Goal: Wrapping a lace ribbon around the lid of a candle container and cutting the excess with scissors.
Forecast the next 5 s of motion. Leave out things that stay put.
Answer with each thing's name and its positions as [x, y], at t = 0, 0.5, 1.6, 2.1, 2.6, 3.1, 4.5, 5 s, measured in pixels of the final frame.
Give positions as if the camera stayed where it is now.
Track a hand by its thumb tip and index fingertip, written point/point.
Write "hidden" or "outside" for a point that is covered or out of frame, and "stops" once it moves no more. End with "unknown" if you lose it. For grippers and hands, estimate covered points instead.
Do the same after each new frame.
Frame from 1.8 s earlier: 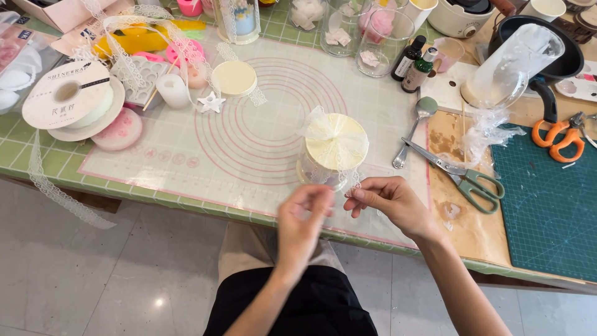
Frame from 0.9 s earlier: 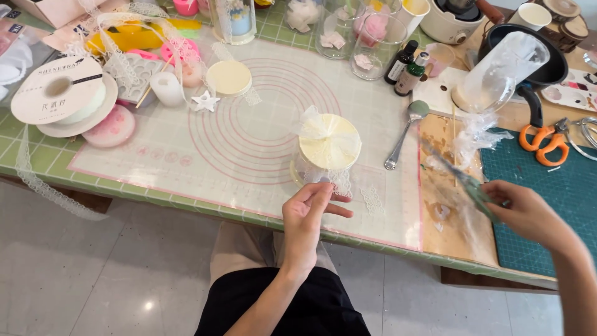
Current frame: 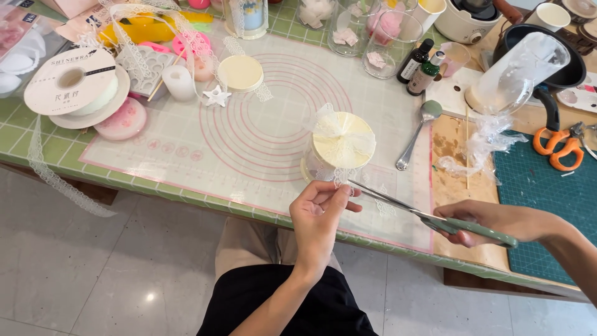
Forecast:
clear candle container with cream lid, lace bow and purple candle: [340, 149] [340, 149] [340, 149] [340, 149] [340, 149] [342, 155] [332, 137] [332, 139]
green-handled scissors: [434, 220] [418, 218] [406, 218] [511, 192] [490, 189] stops
small piece of white lace: hidden hidden [349, 195] [386, 198] [423, 201] [459, 203] stops
left hand: [346, 190]/[348, 191] [349, 192]/[356, 196] [353, 197]/[358, 202] [417, 233]/[425, 207] [341, 186]/[306, 118] [333, 176]/[301, 115] [306, 165]/[300, 158] [312, 164]/[300, 141]
right hand: [451, 242]/[453, 240] [450, 238]/[436, 245] [417, 239]/[433, 243] [498, 207]/[518, 213] [438, 187]/[446, 157] [367, 155]/[366, 118] [338, 180]/[352, 118] [341, 175]/[343, 128]

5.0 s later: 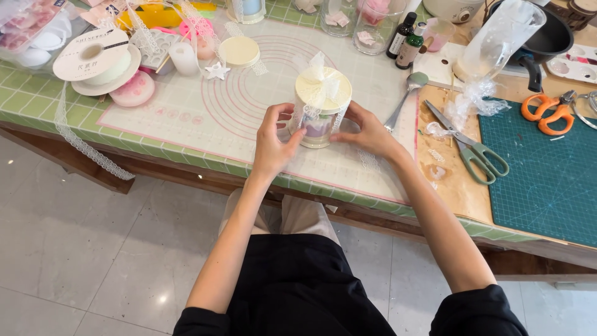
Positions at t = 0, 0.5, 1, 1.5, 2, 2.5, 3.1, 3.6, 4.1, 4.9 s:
clear candle container with cream lid, lace bow and purple candle: [321, 106] [331, 107] [345, 102] [346, 101] [347, 99] [326, 98] [325, 99] [325, 99] [329, 100] [326, 60]
left hand: [303, 129]/[290, 107] [315, 132]/[303, 100] [328, 129]/[321, 94] [318, 125]/[299, 88] [315, 133]/[307, 89] [311, 140]/[294, 93] [295, 130]/[297, 125] [319, 140]/[293, 109] [328, 146]/[287, 84] [332, 111]/[287, 47]
right hand: [331, 141]/[332, 99] [326, 149]/[341, 102] [326, 137]/[344, 96] [326, 138]/[344, 94] [329, 135]/[350, 93] [316, 137]/[339, 89] [345, 126]/[346, 121] [361, 117]/[352, 98] [343, 135]/[341, 99] [341, 104]/[337, 72]

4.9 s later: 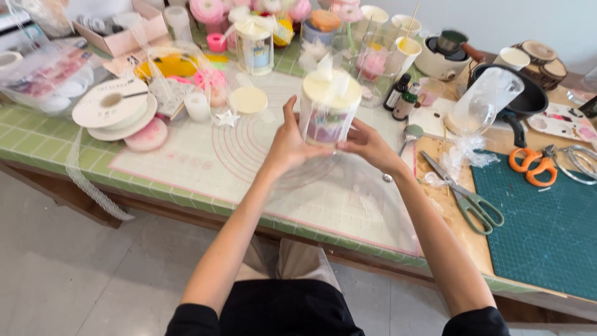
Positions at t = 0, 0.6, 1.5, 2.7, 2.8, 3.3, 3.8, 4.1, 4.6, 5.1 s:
clear candle container with cream lid, lace bow and purple candle: [327, 107] [340, 39] [367, 102] [364, 118] [364, 116] [366, 124] [353, 126] [354, 123] [358, 129] [358, 127]
left hand: [332, 151]/[291, 94] [345, 93]/[305, 41] [319, 121]/[323, 115] [318, 120]/[325, 114] [321, 121]/[327, 115] [338, 115]/[344, 104] [319, 132]/[320, 122] [320, 126]/[321, 118] [321, 134]/[322, 132] [319, 128]/[320, 128]
right hand: [340, 146]/[336, 116] [367, 60]/[332, 47] [373, 99]/[329, 106] [389, 143]/[357, 105] [385, 135]/[359, 105] [386, 120]/[351, 108] [385, 117]/[351, 113] [383, 114]/[350, 113] [386, 129]/[351, 114] [392, 155]/[359, 121]

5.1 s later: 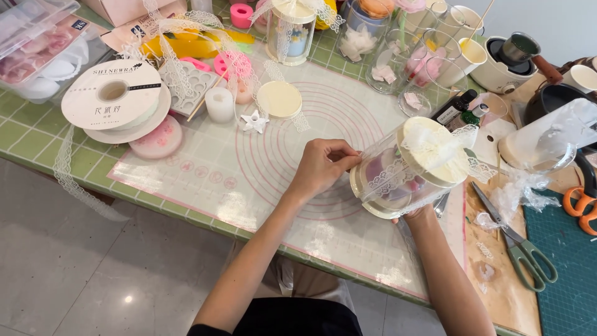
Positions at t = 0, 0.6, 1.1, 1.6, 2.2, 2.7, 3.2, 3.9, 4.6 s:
clear candle container with cream lid, lace bow and purple candle: [409, 168] [396, 146] [391, 131] [402, 129] [409, 126] [407, 126] [404, 127] [398, 127] [399, 129]
left hand: [357, 157]/[359, 157] [348, 150]/[354, 144] [373, 180]/[353, 123] [376, 168]/[368, 165] [368, 164]/[365, 163] [355, 164]/[360, 161] [362, 158]/[356, 167] [348, 160]/[357, 163] [363, 163]/[355, 158]
right hand: [439, 199]/[401, 148] [401, 154]/[383, 154] [411, 141]/[373, 130] [415, 143]/[380, 129] [425, 145]/[392, 125] [427, 148]/[396, 126] [422, 149]/[392, 128] [416, 149]/[382, 131] [415, 147]/[390, 129]

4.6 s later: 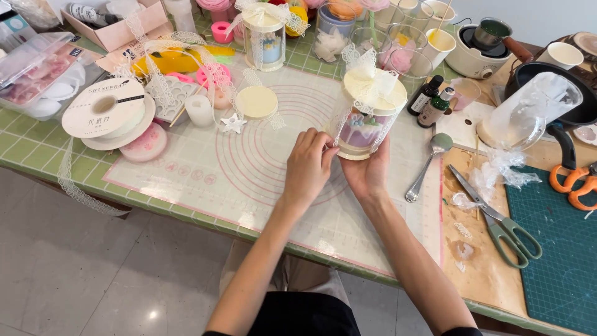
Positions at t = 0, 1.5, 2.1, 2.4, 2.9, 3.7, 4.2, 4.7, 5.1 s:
clear candle container with cream lid, lace bow and purple candle: [368, 113] [371, 112] [362, 111] [349, 111] [322, 114] [283, 127] [292, 128] [274, 65] [315, 52]
left hand: [337, 148]/[328, 143] [337, 148]/[334, 147] [333, 146]/[311, 137] [339, 146]/[305, 86] [324, 153]/[315, 95] [257, 163]/[278, 118] [266, 168]/[286, 119] [271, 105]/[278, 56] [327, 70]/[297, 34]
right hand: [386, 129]/[362, 115] [387, 133]/[365, 118] [398, 130]/[353, 116] [379, 129]/[346, 114] [351, 139]/[349, 114] [335, 148]/[328, 147] [340, 145]/[326, 146] [369, 129]/[359, 131] [391, 128]/[373, 129]

